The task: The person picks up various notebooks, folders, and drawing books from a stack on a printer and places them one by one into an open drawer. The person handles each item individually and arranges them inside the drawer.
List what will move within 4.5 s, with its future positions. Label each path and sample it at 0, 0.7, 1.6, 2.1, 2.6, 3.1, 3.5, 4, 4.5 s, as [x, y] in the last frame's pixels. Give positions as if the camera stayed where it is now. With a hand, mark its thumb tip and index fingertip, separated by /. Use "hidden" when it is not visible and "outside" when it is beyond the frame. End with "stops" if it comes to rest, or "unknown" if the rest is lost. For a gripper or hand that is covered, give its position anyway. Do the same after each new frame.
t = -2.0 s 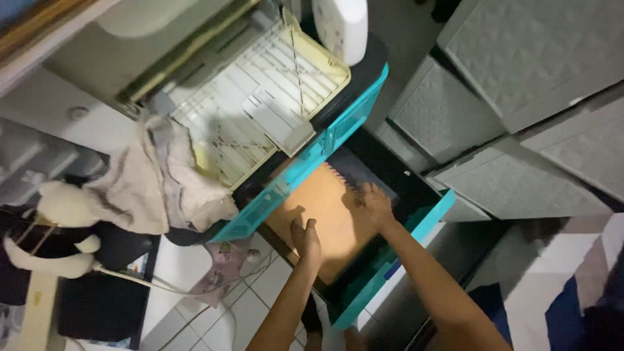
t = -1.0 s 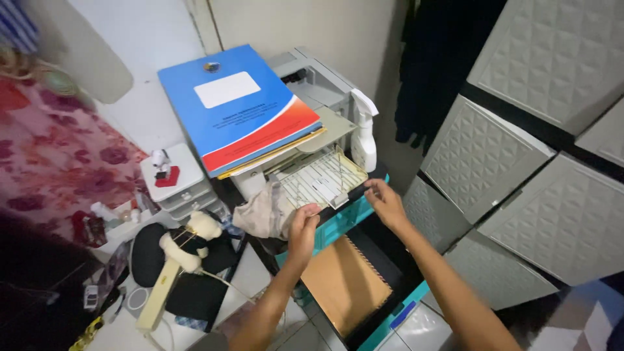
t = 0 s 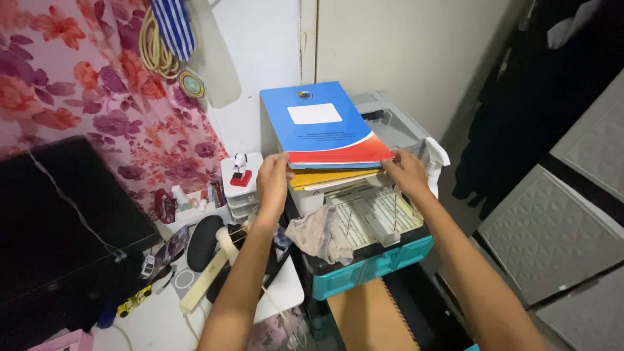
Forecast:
blue and red folders: [320, 125] [364, 138] [495, 260] [457, 329] [405, 320] [384, 309] [379, 310] stops
left hand: [287, 155]/[289, 155] [335, 181]/[331, 157] [446, 258]/[447, 262] [420, 315]/[418, 317] [370, 334]/[368, 334] [370, 314]/[362, 319] [366, 299]/[351, 303] [363, 294]/[350, 299] [378, 310]/[372, 306]
right hand: [381, 161]/[391, 154] [395, 149]/[392, 158] [540, 285]/[542, 290] [494, 336]/outside [437, 309]/[441, 314] [405, 286]/[407, 282] [395, 297]/[399, 293] [400, 304]/[406, 306] [425, 323]/[431, 344]

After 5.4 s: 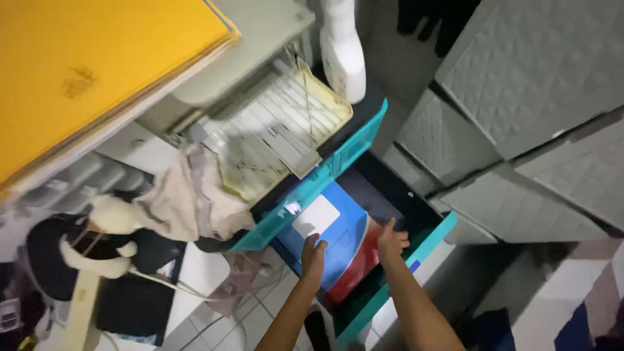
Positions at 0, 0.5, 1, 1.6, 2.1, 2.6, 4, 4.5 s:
blue and red folders: [333, 239] [332, 257] stops
yellow folder bundle with white name label: [83, 63] [83, 63] [83, 63] [83, 63] outside outside outside outside
left hand: [325, 238]/[319, 231] [305, 230]/[307, 215] outside outside outside unknown
right hand: [391, 223]/[402, 230] [416, 160]/[418, 159] [304, 111]/[302, 94] [25, 79]/[123, 25] [28, 75]/[111, 17] [38, 74]/[95, 20] unknown

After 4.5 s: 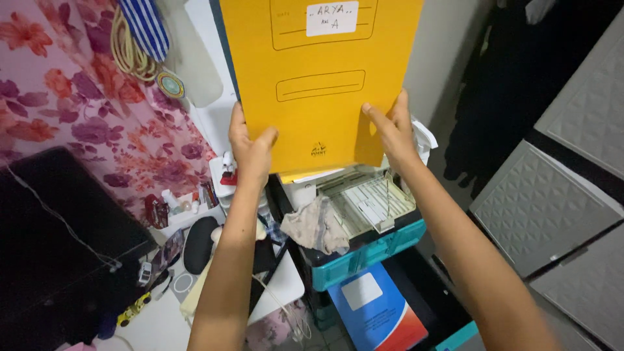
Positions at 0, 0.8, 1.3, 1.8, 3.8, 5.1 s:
yellow folder bundle with white name label: [320, 68] [325, 55] [349, 68] [473, 164] [379, 299] [380, 312]
left hand: [278, 133]/[263, 106] [274, 103]/[253, 96] [296, 106]/[296, 101] [420, 191]/[407, 186] [355, 280]/[345, 281] [382, 261]/[381, 256]
right hand: [364, 102]/[378, 87] [358, 86]/[369, 77] [403, 81]/[414, 74] [513, 195]/[520, 198] [394, 284]/[395, 286] [421, 251]/[420, 253]

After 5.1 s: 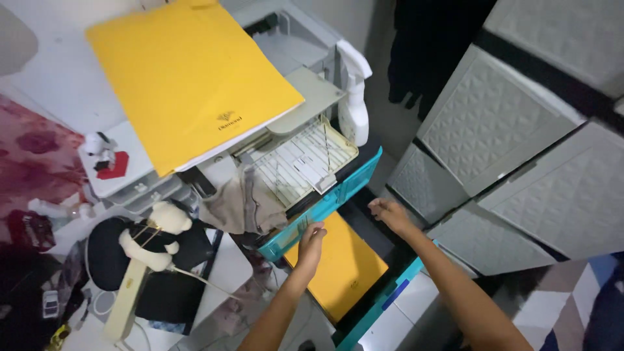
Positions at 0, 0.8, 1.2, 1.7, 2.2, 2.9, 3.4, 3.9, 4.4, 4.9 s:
yellow folder with torn corner: [193, 83] [193, 83] [184, 75] [199, 168] [202, 155] [414, 189] [427, 261] [370, 261] [338, 248] [332, 249]
left hand: [325, 232]/[324, 225] [145, 174]/[176, 168] [143, 133]/[142, 133] [128, 260]/[146, 242] [162, 242]/[150, 208] [385, 232]/[379, 212] [393, 267]/[391, 256] [345, 282]/[345, 285] [326, 264]/[315, 271] [321, 254]/[307, 259]
right hand: [369, 205]/[369, 206] [362, 142]/[356, 141] [327, 158]/[316, 161] [233, 167]/[236, 169] [258, 201]/[258, 155] [459, 217]/[461, 196] [453, 267]/[458, 260] [398, 254]/[400, 254] [363, 234]/[367, 235] [352, 241]/[354, 240]

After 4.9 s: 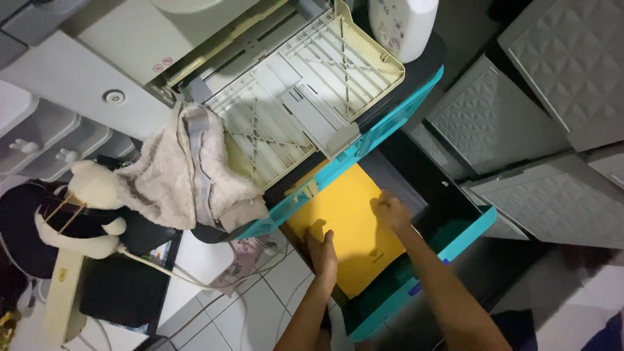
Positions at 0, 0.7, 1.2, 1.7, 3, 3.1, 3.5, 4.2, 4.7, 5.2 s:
yellow folder with torn corner: [346, 224] [346, 217] [349, 213] [338, 206] stops
black drawer with teal front: [400, 252] [400, 252] [400, 252] [413, 244] [393, 212] [392, 212] [387, 216] [370, 196] [363, 195] [358, 195]
left hand: [331, 231]/[311, 234] [368, 248]/[354, 218] [376, 232]/[377, 222] [436, 286]/[418, 269] [391, 265]/[389, 245] [390, 263]/[388, 242] [381, 270]/[379, 252] [350, 246]/[350, 227] [354, 257]/[349, 256] [293, 268]/[309, 266]
right hand: [375, 205]/[378, 202] [408, 203]/[425, 198] [412, 205]/[419, 218] [487, 228]/[509, 223] [411, 216]/[422, 224] [409, 214]/[420, 221] [393, 236]/[409, 241] [369, 212]/[379, 213] [365, 209]/[377, 208] [340, 226]/[350, 221]

